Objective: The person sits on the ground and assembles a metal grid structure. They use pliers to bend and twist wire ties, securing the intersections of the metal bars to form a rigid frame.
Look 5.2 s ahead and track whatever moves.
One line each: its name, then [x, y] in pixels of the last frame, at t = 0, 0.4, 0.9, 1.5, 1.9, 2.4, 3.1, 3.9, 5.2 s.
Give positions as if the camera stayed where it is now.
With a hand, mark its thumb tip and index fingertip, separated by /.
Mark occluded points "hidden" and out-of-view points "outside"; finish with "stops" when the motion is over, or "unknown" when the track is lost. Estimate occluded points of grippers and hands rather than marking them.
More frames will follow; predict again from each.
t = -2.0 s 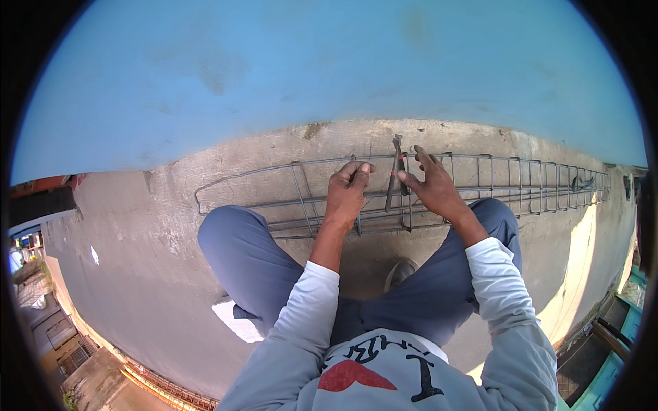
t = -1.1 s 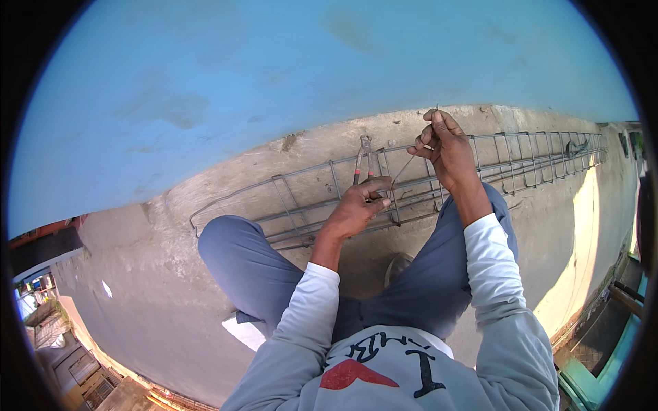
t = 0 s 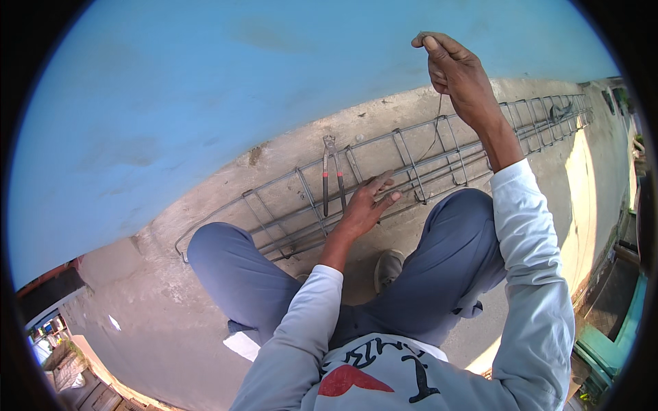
thin tie wire: [436, 128] [411, 175] [420, 193] [414, 171] [414, 173] [415, 174] [411, 175] [412, 172] [414, 165]
left hand: [395, 188]/[388, 172] [405, 170]/[406, 168] [414, 179]/[408, 177] [412, 159]/[407, 155] [415, 158]/[411, 159] [414, 181]/[414, 177] [412, 178]/[405, 167] [409, 168]/[401, 159] [418, 171]/[407, 163]
right hand: [427, 46]/[414, 55] [408, 168]/[410, 179] [426, 194]/[426, 195] [419, 170]/[416, 178] [418, 176]/[417, 176] [415, 171]/[413, 179] [413, 171]/[418, 178] [414, 171]/[418, 176] [416, 156]/[419, 158]

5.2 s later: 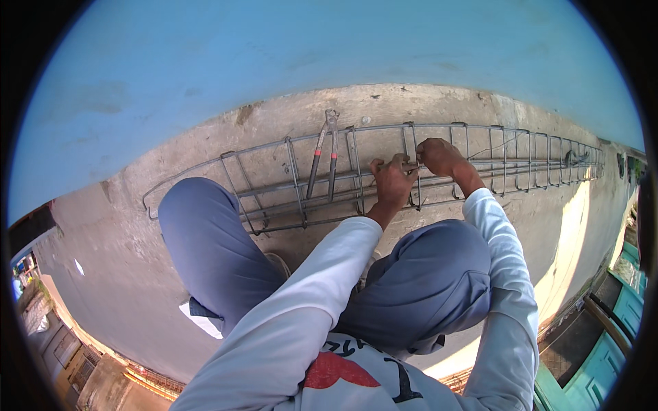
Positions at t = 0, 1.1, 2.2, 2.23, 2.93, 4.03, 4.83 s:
pincer pliers with red and black handles: [327, 147] [331, 141] [447, 163] [446, 162] [446, 174] [447, 181] [451, 184]
thin tie wire: [415, 164] [369, 180] [405, 171] [405, 171] [415, 179] [446, 203] [439, 190]
left hand: [418, 171]/[408, 159] [337, 157]/[316, 133] [401, 179]/[393, 173] [400, 178]/[393, 173] [411, 186]/[409, 188] [433, 166]/[447, 172] [440, 160]/[446, 167]
right hand: [420, 156]/[422, 158] [373, 166]/[371, 168] [471, 167]/[462, 159] [469, 167]/[461, 159] [464, 182]/[473, 184] [468, 199]/[471, 176] [461, 192]/[471, 206]

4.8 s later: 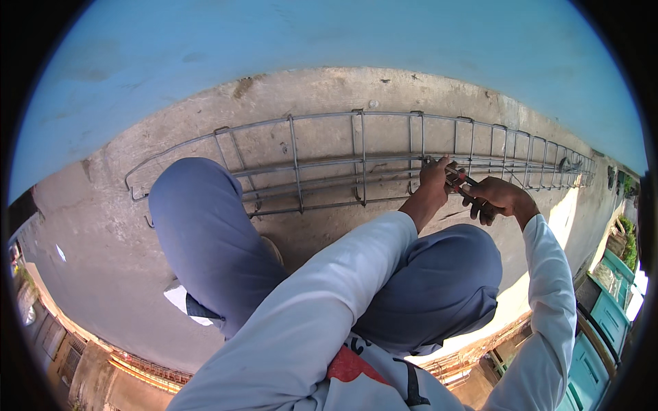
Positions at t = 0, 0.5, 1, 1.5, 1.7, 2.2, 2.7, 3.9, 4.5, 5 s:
pincer pliers with red and black handles: [456, 180] [459, 173] [453, 177] [453, 184] [453, 170] [433, 143] stops
thin tie wire: [442, 183] [452, 189] [451, 207] [443, 195] [434, 192] [418, 156] [279, 75] hidden hidden hidden
rectangular steel stirrup: [295, 164] [295, 164] [295, 164] [295, 164] [295, 164] [295, 164] [295, 164] [251, 167] stops
left hand: [445, 153]/[450, 160] [442, 152]/[446, 161] [441, 157]/[452, 168] [445, 153]/[451, 159] [428, 153]/[436, 162] [406, 125]/[417, 133] [273, 62]/[276, 71] [239, 135]/[241, 123] [246, 137]/[249, 124] [249, 137]/[247, 127]
right hand: [467, 189]/[473, 203] [477, 182]/[487, 179] [463, 199]/[473, 194] [469, 196]/[458, 209] [470, 191]/[446, 191] [436, 144]/[434, 135] [290, 95]/[289, 102] [247, 202]/[253, 199] [254, 206]/[259, 198] [253, 208]/[257, 200]

